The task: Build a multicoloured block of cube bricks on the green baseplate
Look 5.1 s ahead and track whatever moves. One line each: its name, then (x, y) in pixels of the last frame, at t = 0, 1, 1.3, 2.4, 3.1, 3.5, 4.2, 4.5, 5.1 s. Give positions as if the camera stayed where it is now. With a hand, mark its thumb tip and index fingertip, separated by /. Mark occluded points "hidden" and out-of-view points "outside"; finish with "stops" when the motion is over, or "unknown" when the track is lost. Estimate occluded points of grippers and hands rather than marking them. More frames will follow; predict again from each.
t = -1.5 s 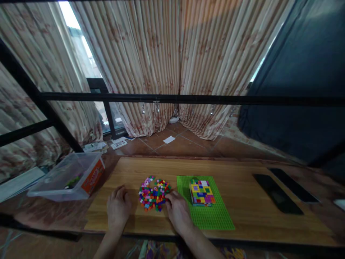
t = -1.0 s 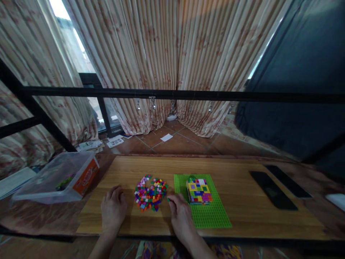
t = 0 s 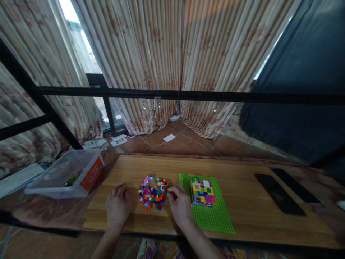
small green brick: (169, 193) (201, 181) (197, 180) (195, 179) (194, 179) (194, 179) (194, 179) hidden hidden
small green brick: hidden hidden hidden hidden hidden (172, 191) (171, 190) (198, 186) (199, 181)
right hand: (171, 194)/(166, 193) (203, 181)/(200, 183) (199, 181)/(197, 180) (197, 181)/(197, 178) (209, 174)/(209, 173) (177, 190)/(171, 192) (174, 191)/(170, 191) (199, 190)/(196, 189) (201, 182)/(197, 182)

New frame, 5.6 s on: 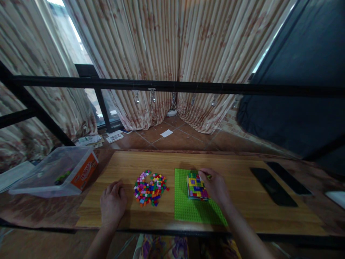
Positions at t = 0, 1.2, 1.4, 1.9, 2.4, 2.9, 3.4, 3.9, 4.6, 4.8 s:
small green brick: (197, 173) (192, 172) (193, 173) (192, 173) (190, 177) (190, 177) (190, 177) hidden hidden hidden
small green brick: hidden hidden hidden hidden hidden (161, 195) (161, 190) (184, 189) (195, 175) (194, 175)
right hand: (200, 171)/(198, 171) (194, 171)/(190, 175) (197, 169)/(192, 173) (193, 173)/(191, 177) (197, 171)/(194, 172) (164, 196)/(161, 197) (164, 191)/(161, 193) (187, 192)/(180, 192) (199, 176)/(192, 171) (198, 176)/(189, 172)

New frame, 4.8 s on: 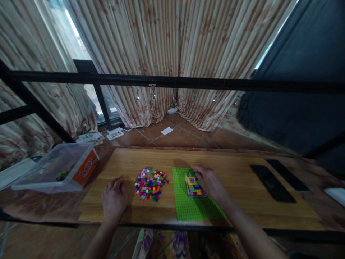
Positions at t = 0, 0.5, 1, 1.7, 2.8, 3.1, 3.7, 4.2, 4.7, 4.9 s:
small green brick: hidden hidden hidden hidden (166, 183) (166, 187) (185, 214) (198, 175) stops
left hand: (123, 184)/(124, 180) (122, 184)/(124, 180) (122, 184)/(123, 180) (122, 185)/(124, 180) (121, 184)/(123, 180) (148, 191)/(149, 189) (185, 215)/(183, 218) (169, 197)/(170, 199) (163, 185)/(167, 184) (161, 186)/(165, 183)
right hand: (198, 173)/(189, 169) (197, 171)/(191, 168) (197, 172)/(191, 167) (174, 186)/(167, 187) (169, 186)/(164, 185) (170, 193)/(165, 187) (186, 216)/(183, 216) (202, 177)/(197, 172) (199, 176)/(193, 166) (200, 176)/(195, 166)

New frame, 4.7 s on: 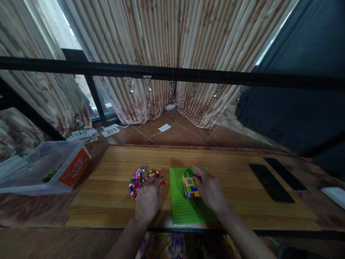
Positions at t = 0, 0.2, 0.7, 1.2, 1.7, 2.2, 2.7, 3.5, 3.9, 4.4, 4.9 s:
small red brick: (164, 182) (164, 182) (164, 182) (164, 182) (164, 182) (163, 182) (174, 186) (185, 178) stops
left hand: (158, 186)/(163, 185) (157, 187)/(161, 184) (140, 188)/(143, 183) (126, 186)/(127, 184) (116, 183)/(117, 179) stops
right hand: (197, 177)/(191, 166) (198, 176)/(193, 166) (197, 173)/(196, 167) (196, 173)/(194, 167) (200, 172)/(197, 168) (165, 185)/(163, 182) (177, 189)/(170, 188) (187, 178)/(184, 181) (188, 180)/(184, 181) (190, 182)/(184, 180) (190, 183)/(183, 181)

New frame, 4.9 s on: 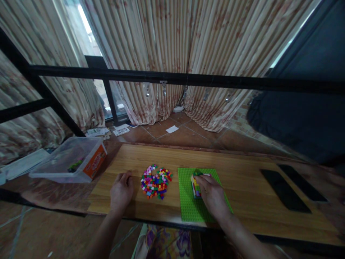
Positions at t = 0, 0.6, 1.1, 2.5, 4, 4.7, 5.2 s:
small red brick: (170, 180) (170, 180) (178, 186) (196, 177) stops
small dark brick: hidden hidden hidden hidden (171, 178) (174, 191) (203, 182)
right hand: (199, 182)/(192, 180) (172, 182)/(169, 181) (180, 186)/(176, 187) (201, 180)/(195, 180) (176, 181)/(171, 178) (174, 192)/(171, 192) (205, 184)/(202, 183)

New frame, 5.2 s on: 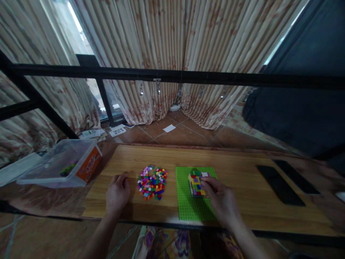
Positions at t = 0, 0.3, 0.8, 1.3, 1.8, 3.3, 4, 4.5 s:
small dark brick: (201, 181) (199, 176) stops
left hand: (126, 178)/(128, 176) (126, 178)/(128, 176) (126, 179)/(128, 176) (126, 179)/(128, 176) (143, 176)/(143, 171) (191, 204)/(185, 188) (156, 212)/(161, 203) (156, 212)/(162, 203)
right hand: (202, 183)/(199, 181) (201, 175)/(199, 177) (197, 176)/(197, 175) (195, 174)/(195, 171) (207, 168)/(203, 165) (213, 174)/(210, 168) (164, 193)/(161, 194) (158, 190)/(154, 193)

